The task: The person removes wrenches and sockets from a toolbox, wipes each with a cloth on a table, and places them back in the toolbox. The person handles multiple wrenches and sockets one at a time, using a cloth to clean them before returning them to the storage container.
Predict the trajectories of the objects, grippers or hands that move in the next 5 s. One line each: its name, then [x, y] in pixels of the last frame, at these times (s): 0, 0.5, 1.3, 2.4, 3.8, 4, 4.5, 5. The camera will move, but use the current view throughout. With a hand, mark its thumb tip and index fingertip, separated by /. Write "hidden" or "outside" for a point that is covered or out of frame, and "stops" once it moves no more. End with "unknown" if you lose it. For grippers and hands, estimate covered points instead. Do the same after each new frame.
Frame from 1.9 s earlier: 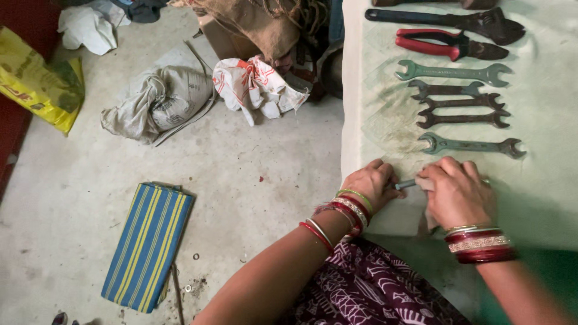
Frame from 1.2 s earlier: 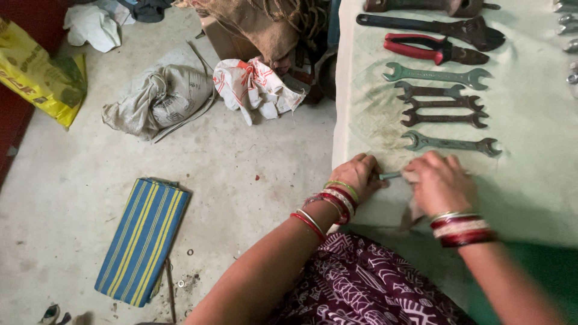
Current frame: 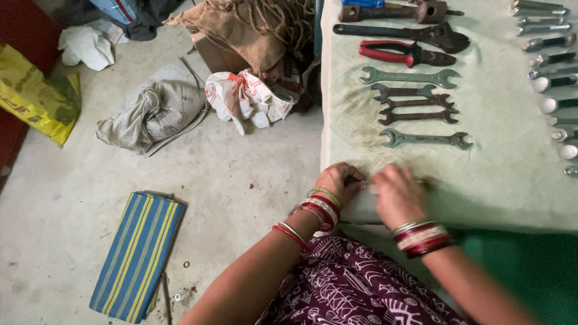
long silver bolt: [377, 182] [376, 183] [374, 183] [386, 174] [381, 176] [376, 174] [380, 176] [396, 180]
beige wiping cloth: [394, 193] [388, 196] [387, 197] [437, 192] [397, 194] [387, 188] [391, 190] [467, 199]
left hand: [361, 185]/[360, 179] [362, 186]/[362, 179] [362, 188]/[361, 179] [362, 177]/[364, 168] [362, 179]/[363, 174] [361, 178]/[363, 173] [362, 177]/[366, 172] [376, 180]/[378, 174]
right hand: [382, 193]/[377, 182] [385, 193]/[379, 183] [382, 195]/[375, 184] [441, 179]/[445, 159] [394, 187]/[389, 173] [379, 183]/[375, 176] [384, 191]/[376, 178] [481, 183]/[484, 160]

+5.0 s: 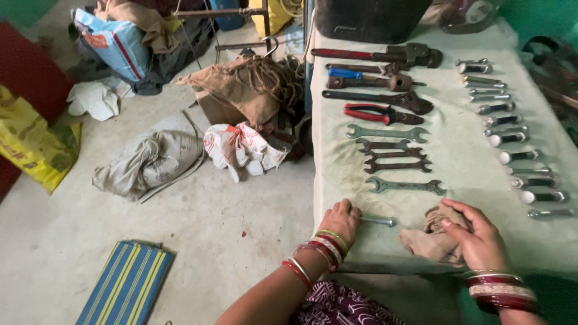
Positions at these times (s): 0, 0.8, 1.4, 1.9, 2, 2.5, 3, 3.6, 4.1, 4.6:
long silver bolt: [374, 220] [426, 204] [420, 186] [430, 178] [427, 178] [410, 181] [412, 185] [406, 171] [393, 173] [392, 168]
beige wiping cloth: [433, 237] [453, 230] [442, 216] [429, 212] [425, 216] [416, 221] [415, 226] [413, 225] [417, 227] [409, 214]
left hand: [357, 220]/[358, 215] [399, 205]/[398, 198] [392, 191]/[389, 191] [412, 196]/[406, 191] [412, 186]/[406, 174] [417, 189]/[407, 174] [417, 193]/[412, 175] [410, 174]/[406, 159] [374, 151]/[379, 150] [371, 153]/[372, 148]
right hand: [442, 222]/[442, 202] [467, 183]/[441, 183] [464, 173]/[439, 168] [430, 176]/[425, 172] [423, 183]/[429, 176] [410, 197]/[422, 180] [404, 200]/[417, 186] [401, 201]/[415, 189] [421, 212]/[420, 190] [432, 187]/[419, 175]

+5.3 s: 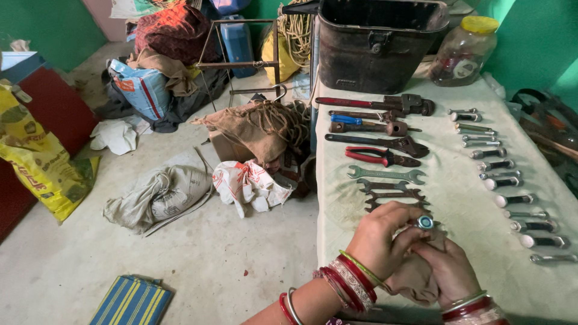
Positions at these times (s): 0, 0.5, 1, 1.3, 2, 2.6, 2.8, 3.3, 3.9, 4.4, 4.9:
long silver bolt: [423, 227] [379, 246] [375, 252] [368, 254] [364, 252] [360, 253] [363, 252] [365, 250] [372, 249] stops
beige wiping cloth: [416, 269] [429, 270] [431, 280] [417, 275] [384, 262] [372, 263] [378, 266] [380, 268] [388, 268] stops
left hand: [421, 231]/[423, 215] [378, 248]/[384, 237] [364, 258]/[373, 249] [352, 261]/[352, 249] [344, 258]/[344, 251] [344, 252]/[347, 249] [344, 253]/[347, 250] [346, 254]/[347, 248] [346, 249]/[349, 241] [352, 252]/[351, 244] [352, 250]/[349, 241]
right hand: [418, 241]/[411, 232] [428, 247]/[422, 238] [440, 263]/[435, 242] [414, 266]/[416, 249] [368, 255]/[369, 254] [365, 259]/[358, 254] [372, 259]/[362, 252] [374, 257]/[365, 251] [388, 264]/[380, 252] [391, 264]/[381, 252] [378, 260]/[369, 251]

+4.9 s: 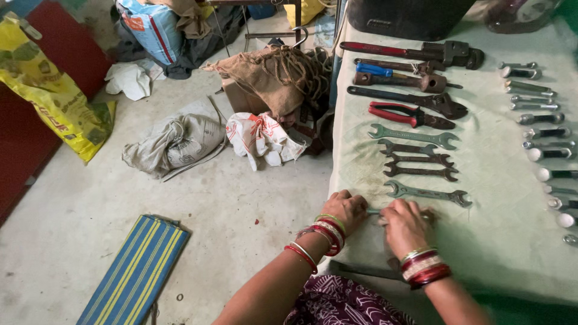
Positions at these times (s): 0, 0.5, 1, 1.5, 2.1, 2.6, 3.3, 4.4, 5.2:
right hand: [392, 225]/[383, 216] [388, 218]/[379, 212] [393, 221]/[386, 216] [393, 219]/[385, 212] [401, 222]/[394, 216] [404, 217]/[395, 210] [398, 222]/[389, 212] [396, 214]/[388, 206] [387, 217]/[380, 210]

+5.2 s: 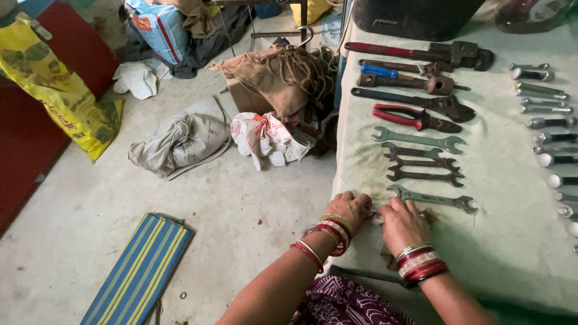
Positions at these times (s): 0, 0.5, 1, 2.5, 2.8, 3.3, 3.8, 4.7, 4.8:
beige wiping cloth: [396, 233] [430, 242] [424, 234] [417, 234] [414, 235] [411, 236] [396, 233] stops
right hand: [391, 221]/[383, 213] [433, 233]/[429, 219] [422, 220]/[420, 207] [416, 213]/[415, 205] [407, 217]/[416, 206] [404, 219]/[400, 211] [382, 216]/[383, 211] [397, 213]/[393, 204] [390, 214]/[386, 208]

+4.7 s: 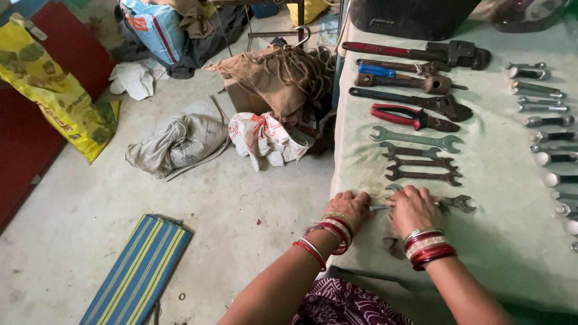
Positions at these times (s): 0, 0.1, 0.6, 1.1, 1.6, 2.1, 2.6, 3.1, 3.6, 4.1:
long silver bolt: [387, 207] [387, 207] [387, 206] [389, 206] [388, 205] [388, 201] [402, 202] [463, 200] [501, 203] outside
beige wiping cloth: [399, 227] [395, 228] [396, 227] [400, 227] [402, 228] [407, 231] [456, 253] [452, 259] [451, 250] [531, 279]
left hand: [373, 213]/[367, 200] [372, 212]/[366, 200] [371, 211]/[367, 200] [373, 211]/[367, 199] [371, 208]/[366, 199] [366, 203]/[361, 197] [374, 203]/[371, 206] [428, 211]/[426, 217] [460, 214]/[456, 215] [455, 238]/[457, 221]
right hand: [396, 209]/[393, 201] [390, 210]/[386, 204] [395, 209]/[389, 203] [400, 213]/[397, 204] [397, 215]/[399, 202] [411, 219]/[405, 208] [462, 228]/[455, 226] [457, 230]/[463, 205] [472, 225]/[464, 213] [553, 250]/[544, 241]

